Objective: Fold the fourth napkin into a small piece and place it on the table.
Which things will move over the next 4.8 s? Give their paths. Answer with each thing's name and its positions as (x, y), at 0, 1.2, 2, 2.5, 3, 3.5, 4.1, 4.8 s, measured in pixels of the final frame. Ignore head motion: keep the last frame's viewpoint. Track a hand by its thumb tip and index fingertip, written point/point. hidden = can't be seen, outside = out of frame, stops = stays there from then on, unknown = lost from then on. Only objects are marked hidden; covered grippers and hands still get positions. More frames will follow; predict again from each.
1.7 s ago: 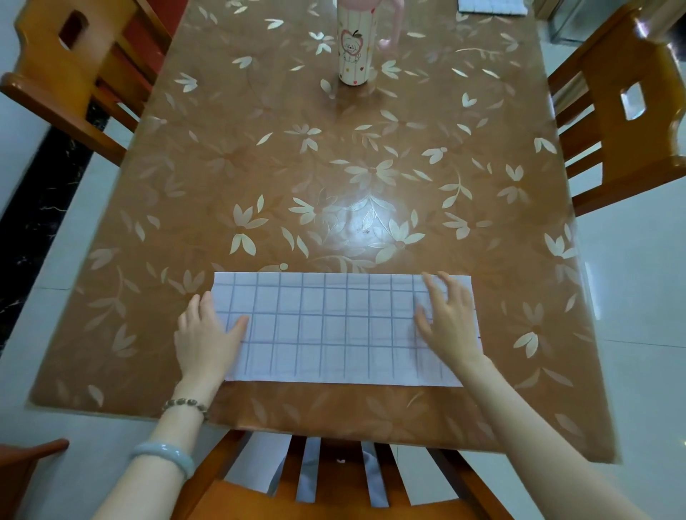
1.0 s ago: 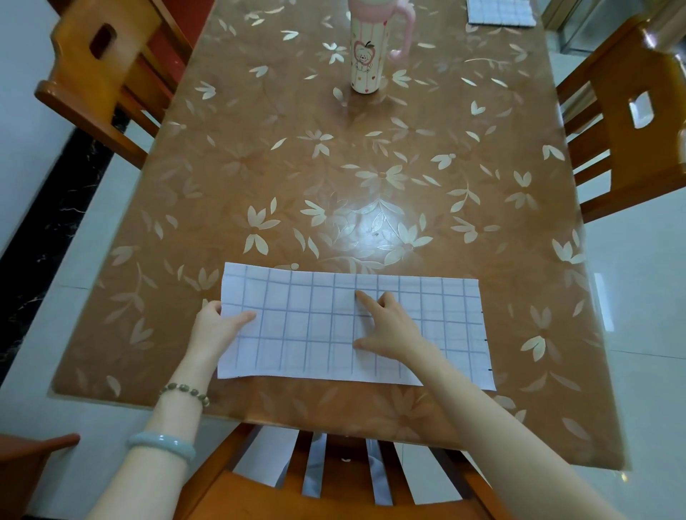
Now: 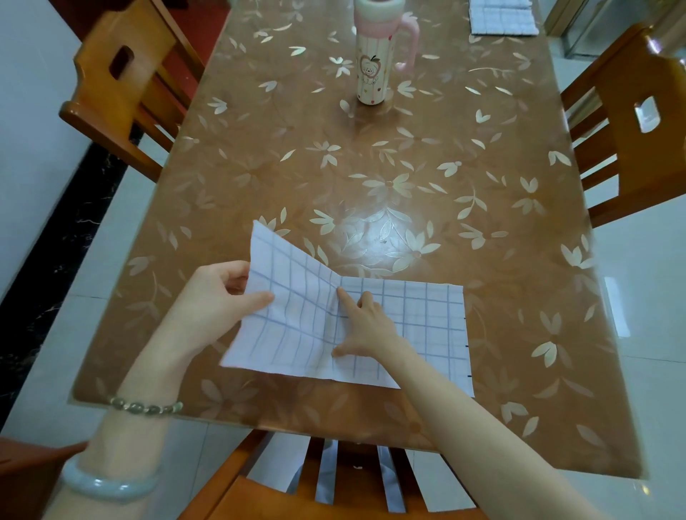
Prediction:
white checked napkin: (337, 326) (404, 332) (403, 333) (399, 333) (400, 333) (400, 333) (403, 332) (371, 335)
left hand: (270, 294)/(276, 277) (471, 340)/(452, 314) (378, 318)/(354, 287) (360, 309)/(334, 273) (387, 335)/(363, 300) (358, 325)/(323, 301) (359, 328)/(350, 321) (329, 358)/(331, 330)
right hand: (331, 353)/(340, 285) (451, 317)/(456, 329) (382, 312)/(380, 290) (438, 308)/(454, 289) (437, 310)/(455, 286) (433, 315)/(443, 285) (402, 338)/(403, 301) (361, 360)/(364, 303)

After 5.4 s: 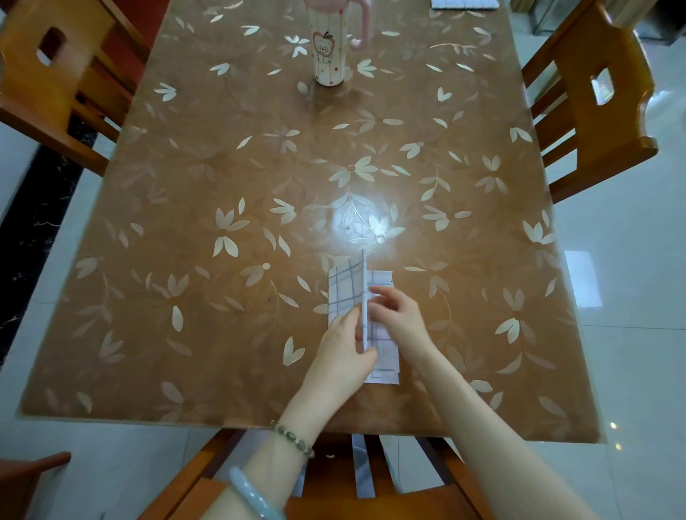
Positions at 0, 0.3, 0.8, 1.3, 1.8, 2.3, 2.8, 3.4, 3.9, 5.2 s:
white checked napkin: (360, 319) (365, 324) (369, 325) (368, 326) (367, 325) (367, 325) (368, 326) (367, 325) (368, 325) (441, 376)
left hand: (372, 341)/(372, 297) (396, 347)/(393, 325) (358, 306)/(346, 274) (360, 322)/(340, 281) (362, 331)/(344, 275) (345, 366)/(334, 299) (378, 324)/(365, 268) (351, 374)/(338, 320) (360, 314)/(334, 295) (384, 368)/(381, 350)
right hand: (368, 309)/(365, 292) (392, 299)/(389, 311) (404, 319)/(403, 304) (394, 311)/(401, 288) (368, 314)/(379, 289) (381, 349)/(385, 279) (380, 353)/(386, 277) (374, 347)/(386, 277) (389, 341)/(396, 318) (507, 377)/(501, 367)

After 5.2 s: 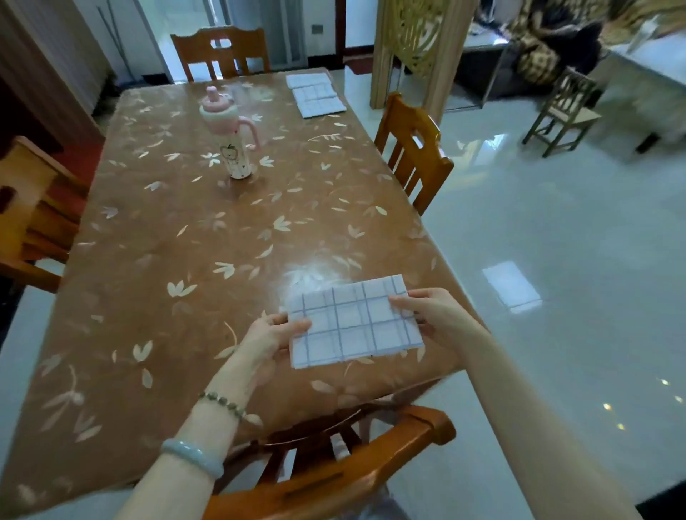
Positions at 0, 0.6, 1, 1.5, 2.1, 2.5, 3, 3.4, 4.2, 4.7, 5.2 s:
white checked napkin: (353, 321) (511, 354) (644, 321) (623, 254) (564, 157) (517, 125) (472, 93) (424, 71) (353, 52) (334, 53) (310, 53)
left hand: (312, 327)/(310, 320) (465, 338)/(460, 337) (607, 302)/(594, 303) (603, 247)/(598, 247) (544, 151)/(544, 154) (504, 120)/(501, 125) (463, 86)/(461, 91) (413, 64)/(414, 65) (346, 47)/(349, 46) (328, 49)/(332, 47) (303, 51)/(307, 50)
right hand: (388, 302)/(388, 303) (585, 380)/(577, 376) outside outside/(674, 261) (605, 144)/(595, 151) (548, 109)/(543, 114) (495, 77)/(491, 82) (443, 57)/(441, 61) (364, 37)/(363, 40) (341, 40)/(340, 42) (318, 37)/(317, 42)

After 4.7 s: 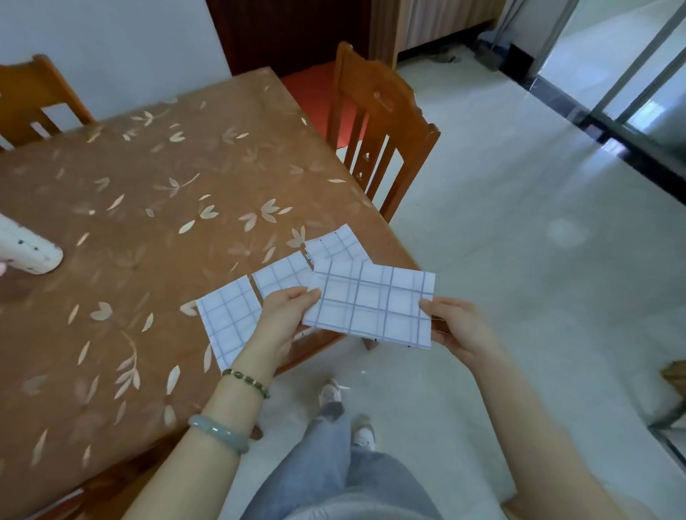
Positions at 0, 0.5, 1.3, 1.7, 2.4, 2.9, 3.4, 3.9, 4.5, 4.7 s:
white checked napkin: (371, 302) (360, 251) (297, 236) (380, 230) (393, 257) (387, 258) (382, 249) stops
white checked napkin: (233, 319) (233, 319) (233, 319) (233, 319) (233, 319) (233, 319) (233, 319) (237, 323) (214, 333) (209, 332)
white checked napkin: (284, 277) (284, 277) (284, 277) (284, 277) (284, 277) (284, 277) (284, 277) (291, 298) (277, 306) (273, 305)
left hand: (319, 293)/(325, 299) (310, 240)/(314, 246) (255, 251)/(256, 263) (341, 206)/(337, 214) (375, 222)/(363, 224) (360, 221)/(350, 221) (292, 236)/(279, 233) (262, 330)/(245, 318) (236, 345)/(220, 334) (232, 343)/(215, 331)
right hand: (418, 305)/(414, 306) (401, 248)/(397, 250) (326, 206)/(326, 209) (409, 239)/(408, 238) (414, 278)/(415, 281) (404, 281)/(406, 285) (377, 250)/(381, 251) (305, 330)/(298, 302) (285, 340)/(282, 314) (279, 337)/(274, 308)

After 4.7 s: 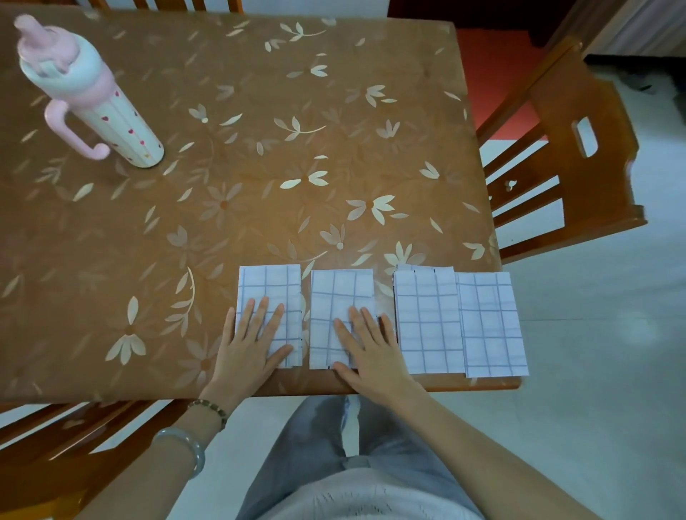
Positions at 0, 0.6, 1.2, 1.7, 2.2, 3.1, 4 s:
white checked napkin: (491, 323) (491, 323) (491, 323) (483, 324) (477, 319) (481, 316) (481, 316)
white checked napkin: (429, 319) (427, 320) (413, 318) (412, 306) (416, 313) stops
left hand: (287, 341)/(274, 312) (424, 341)/(413, 297) (399, 343)/(380, 312) (454, 357)/(457, 314) (466, 350)/(460, 305) (364, 331)/(346, 304) (337, 342)/(318, 309)
right hand: (336, 360)/(342, 322) (458, 335)/(460, 326) (444, 327)/(437, 326) (522, 323)/(528, 317) (515, 324)/(509, 319) (459, 330)/(461, 321) (411, 346)/(417, 323)

